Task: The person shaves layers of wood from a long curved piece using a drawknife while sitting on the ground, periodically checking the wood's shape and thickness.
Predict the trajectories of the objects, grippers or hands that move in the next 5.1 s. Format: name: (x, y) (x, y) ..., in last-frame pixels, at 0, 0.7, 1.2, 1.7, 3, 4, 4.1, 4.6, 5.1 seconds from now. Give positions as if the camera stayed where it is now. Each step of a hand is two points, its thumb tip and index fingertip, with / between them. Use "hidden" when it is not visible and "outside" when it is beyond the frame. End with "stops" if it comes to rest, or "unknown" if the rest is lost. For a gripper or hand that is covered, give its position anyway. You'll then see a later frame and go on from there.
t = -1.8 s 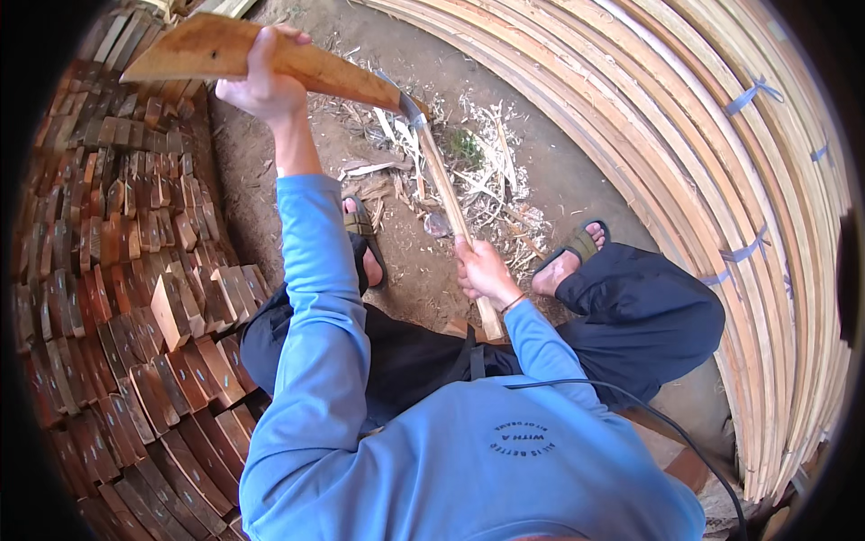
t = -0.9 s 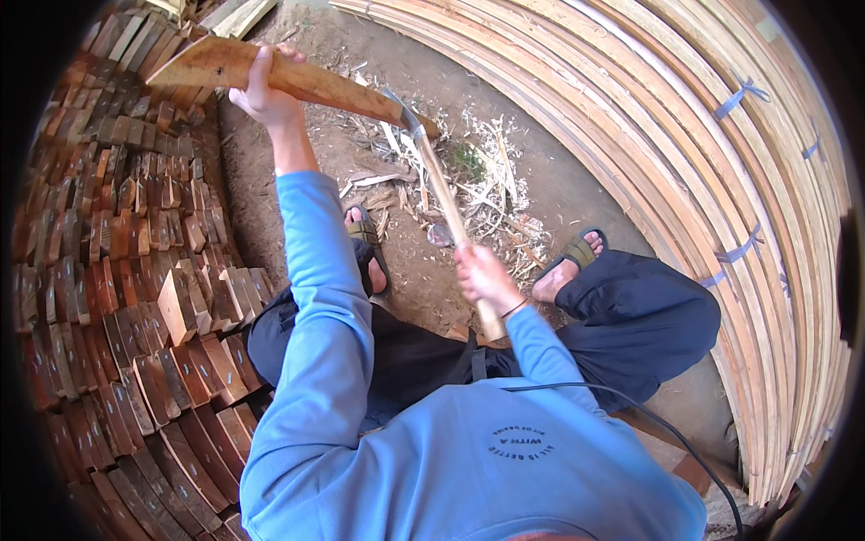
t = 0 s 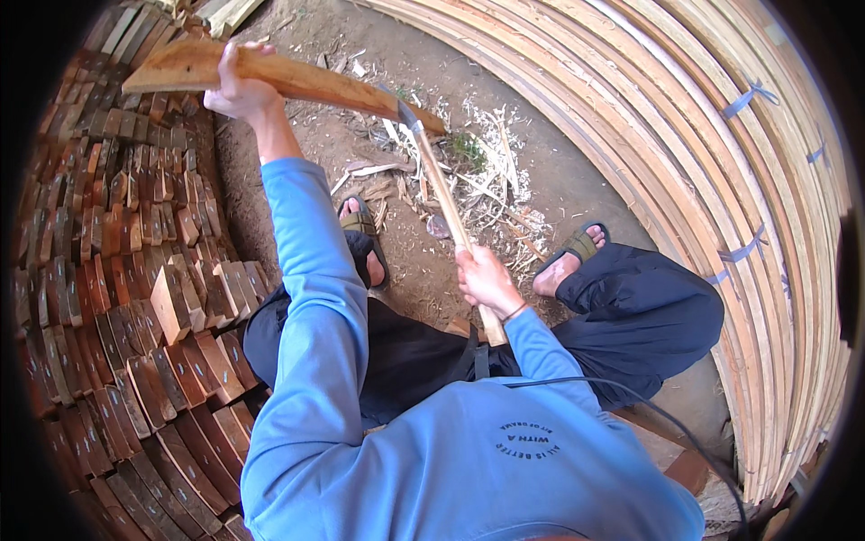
long curved wooden piece: (286, 77) (297, 64) (372, 33) (357, 29) (311, 60) (352, 41) (372, 38) (296, 75) (291, 94)
wooden-handled carving knife: (450, 211) (455, 205) (477, 203) (470, 196) (472, 203) (467, 186) (477, 186) (445, 200) (462, 215)
left hand: (230, 44)/(239, 41) (273, 29)/(275, 26) outside outside (282, 28)/(276, 17) outside outside (245, 30)/(252, 37) (220, 63)/(243, 59)
right hand: (458, 247)/(458, 265) (460, 243)/(467, 263) (486, 237)/(483, 260) (477, 225)/(478, 249) (479, 238)/(479, 258) (478, 216)/(471, 234) (491, 210)/(481, 227) (455, 228)/(448, 245) (473, 245)/(468, 262)

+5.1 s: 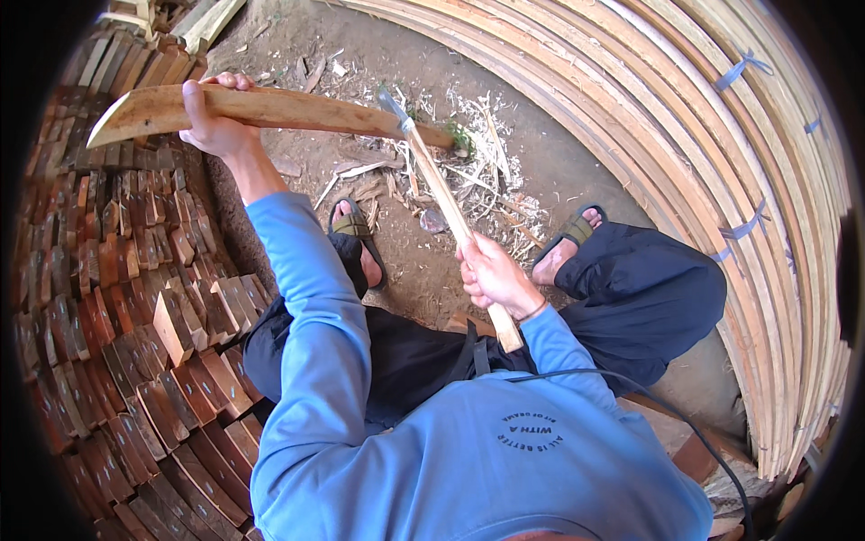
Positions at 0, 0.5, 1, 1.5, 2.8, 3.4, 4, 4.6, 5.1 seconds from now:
long curved wooden piece: (264, 108) (279, 90) (273, 102) (268, 71) (318, 51) (281, 54) (267, 69) (268, 76) (290, 60)
wooden-handled carving knife: (450, 211) (455, 181) (426, 196) (455, 214) (453, 194) (440, 183) (437, 188) (430, 182) (433, 189)
left hand: (188, 89)/(212, 80) (257, 60)/(248, 57) (245, 75)/(248, 73) (218, 41)/(210, 39) (283, 1)/(288, 3) (242, 27)/(243, 23) (223, 42)/(235, 38) (250, 49)/(255, 41) (273, 36)/(274, 27)
right hand: (464, 240)/(461, 259) (471, 203)/(465, 221) (433, 238)/(427, 250) (471, 254)/(471, 269) (464, 224)/(467, 247) (454, 215)/(452, 235) (451, 229)/(453, 248) (442, 217)/(446, 236) (440, 230)/(437, 251)

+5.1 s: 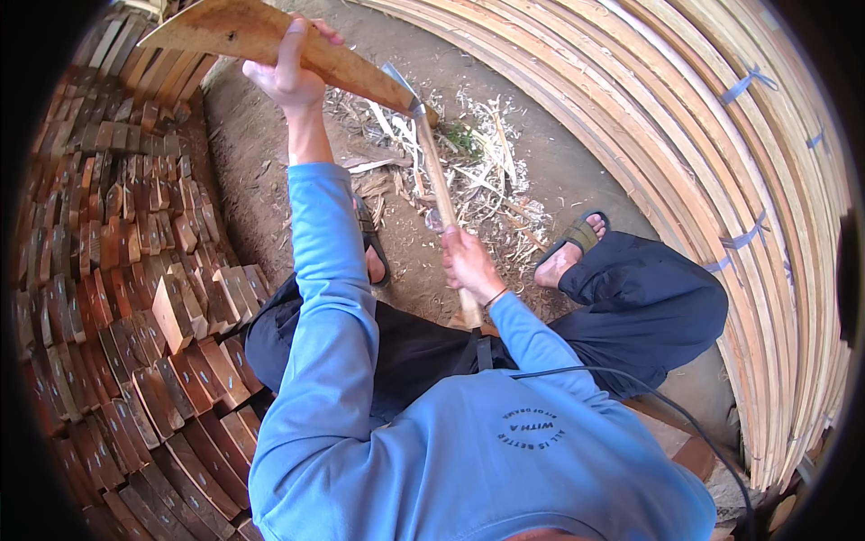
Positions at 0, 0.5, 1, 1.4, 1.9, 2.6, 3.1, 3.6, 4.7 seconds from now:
long curved wooden piece: (309, 50) (279, 74) (288, 72) (287, 69) (286, 72) (297, 61) (286, 77) (280, 81) (292, 67)
wooden-handled carving knife: (441, 188) (452, 218) (464, 214) (462, 216) (467, 222) (465, 204) (465, 221) (462, 228) (458, 204)
left hand: (295, 24)/(296, 17) (229, 52)/(238, 46) (243, 38)/(254, 34) (239, 43)/(247, 36) (240, 43)/(250, 39) (253, 29)/(265, 24) (239, 49)/(250, 45) (229, 56)/(241, 51) (246, 40)/(257, 37)
right hand: (447, 229)/(442, 249) (465, 269)/(466, 287) (473, 249)/(477, 272) (473, 252)/(474, 275) (479, 271)/(484, 286) (477, 253)/(478, 275) (476, 268)/(478, 289) (474, 274)/(477, 295) (469, 258)/(472, 275)

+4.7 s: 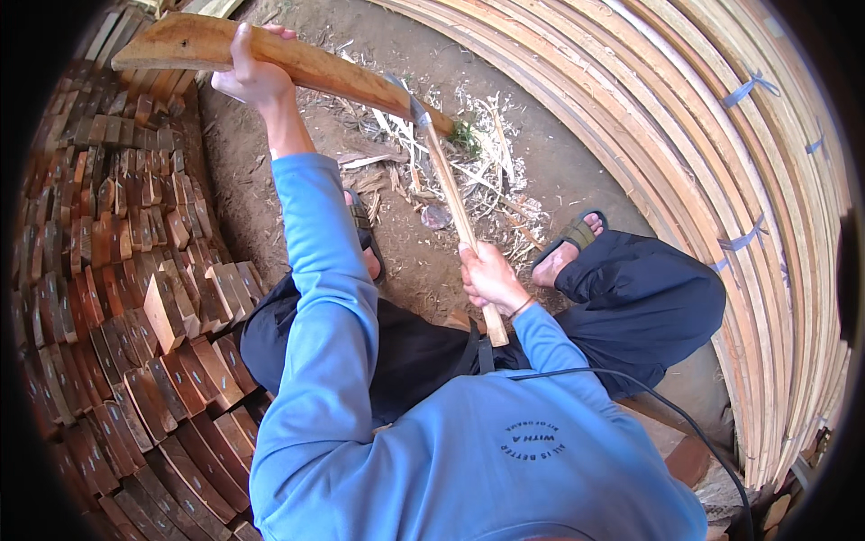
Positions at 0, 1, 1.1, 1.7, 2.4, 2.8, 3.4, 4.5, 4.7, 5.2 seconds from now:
long curved wooden piece: (289, 61) (292, 60) (281, 69) (289, 66) (297, 56) (290, 60) (287, 71) (272, 65) (301, 45) (342, 17)
wooden-handled carving knife: (456, 203) (464, 211) (466, 223) (460, 206) (472, 220) (477, 228) (479, 238) (458, 196) (459, 186) (462, 183)
left hand: (244, 33)/(254, 30) (250, 28)/(257, 26) (235, 38)/(245, 33) (243, 37)/(253, 31) (255, 22)/(268, 16) (255, 22)/(264, 19) (249, 36)/(259, 32) (245, 43)/(250, 26) (290, 16)/(280, 7) outside
right hand: (467, 258)/(469, 275) (471, 252)/(475, 267) (476, 263)/(476, 282) (475, 260)/(476, 279) (483, 261)/(487, 282) (485, 270)/(487, 289) (485, 271)/(490, 292) (463, 237)/(472, 256) (464, 222)/(471, 241) (473, 218)/(470, 241)

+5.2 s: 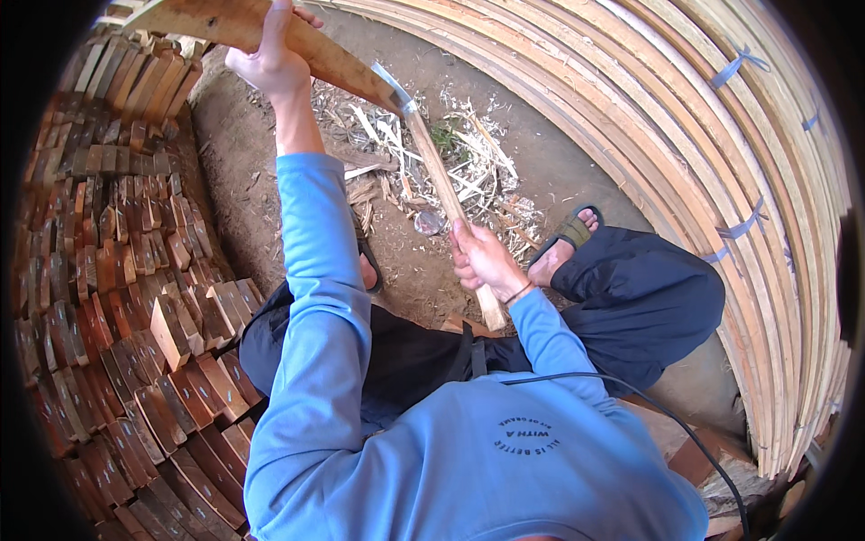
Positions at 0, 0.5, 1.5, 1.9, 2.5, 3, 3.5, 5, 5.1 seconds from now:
long curved wooden piece: (300, 39) (256, 79) (255, 80) (252, 89) (237, 141) (241, 121) (271, 63) (283, 73) (284, 68)
wooden-handled carving knife: (445, 189) (424, 200) (422, 201) (416, 207) (460, 191) (417, 202) (430, 191) (433, 197) (435, 196)
left hand: (275, 6)/(282, 7) (216, 45)/(225, 45) (215, 45)/(221, 46) (208, 58)/(215, 58) (181, 165)/(207, 128) (195, 103)/(208, 98) (225, 33)/(224, 32) (228, 37)/(246, 33) (230, 30)/(243, 29)
right hand: (458, 224)/(458, 247) (439, 239)/(437, 260) (437, 246)/(438, 258) (432, 251)/(435, 261) (485, 222)/(488, 239) (432, 255)/(435, 267) (441, 234)/(441, 250) stops

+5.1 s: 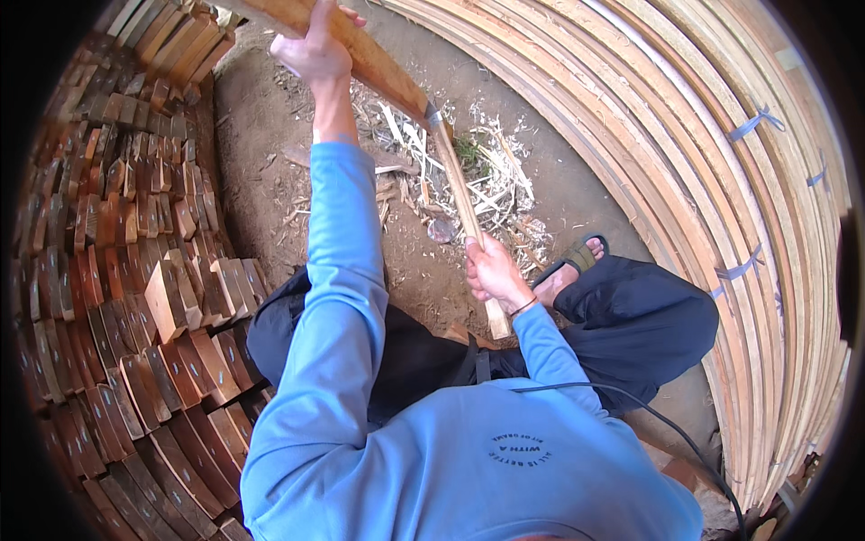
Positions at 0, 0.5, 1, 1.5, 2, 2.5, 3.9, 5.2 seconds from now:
long curved wooden piece: (351, 46) (372, 49) (370, 37) (372, 39) (346, 51) (310, 58) (312, 59) (338, 44)
wooden-handled carving knife: (464, 203) (492, 188) (461, 217) (461, 194) (449, 204) (447, 208) (448, 214) (473, 183)
left hand: outside (373, 15)/(372, 2) outside outside (307, 0)/(316, 7) (274, 19)/(282, 17) (284, 14)/(293, 13) (321, 23)/(330, 13)
right hand: (466, 239)/(467, 251) (505, 217)/(501, 232) (464, 260)/(465, 278) (467, 234)/(467, 251) (455, 250)/(457, 266) (453, 252)/(455, 269) (454, 253)/(455, 271) (486, 220)/(483, 237)

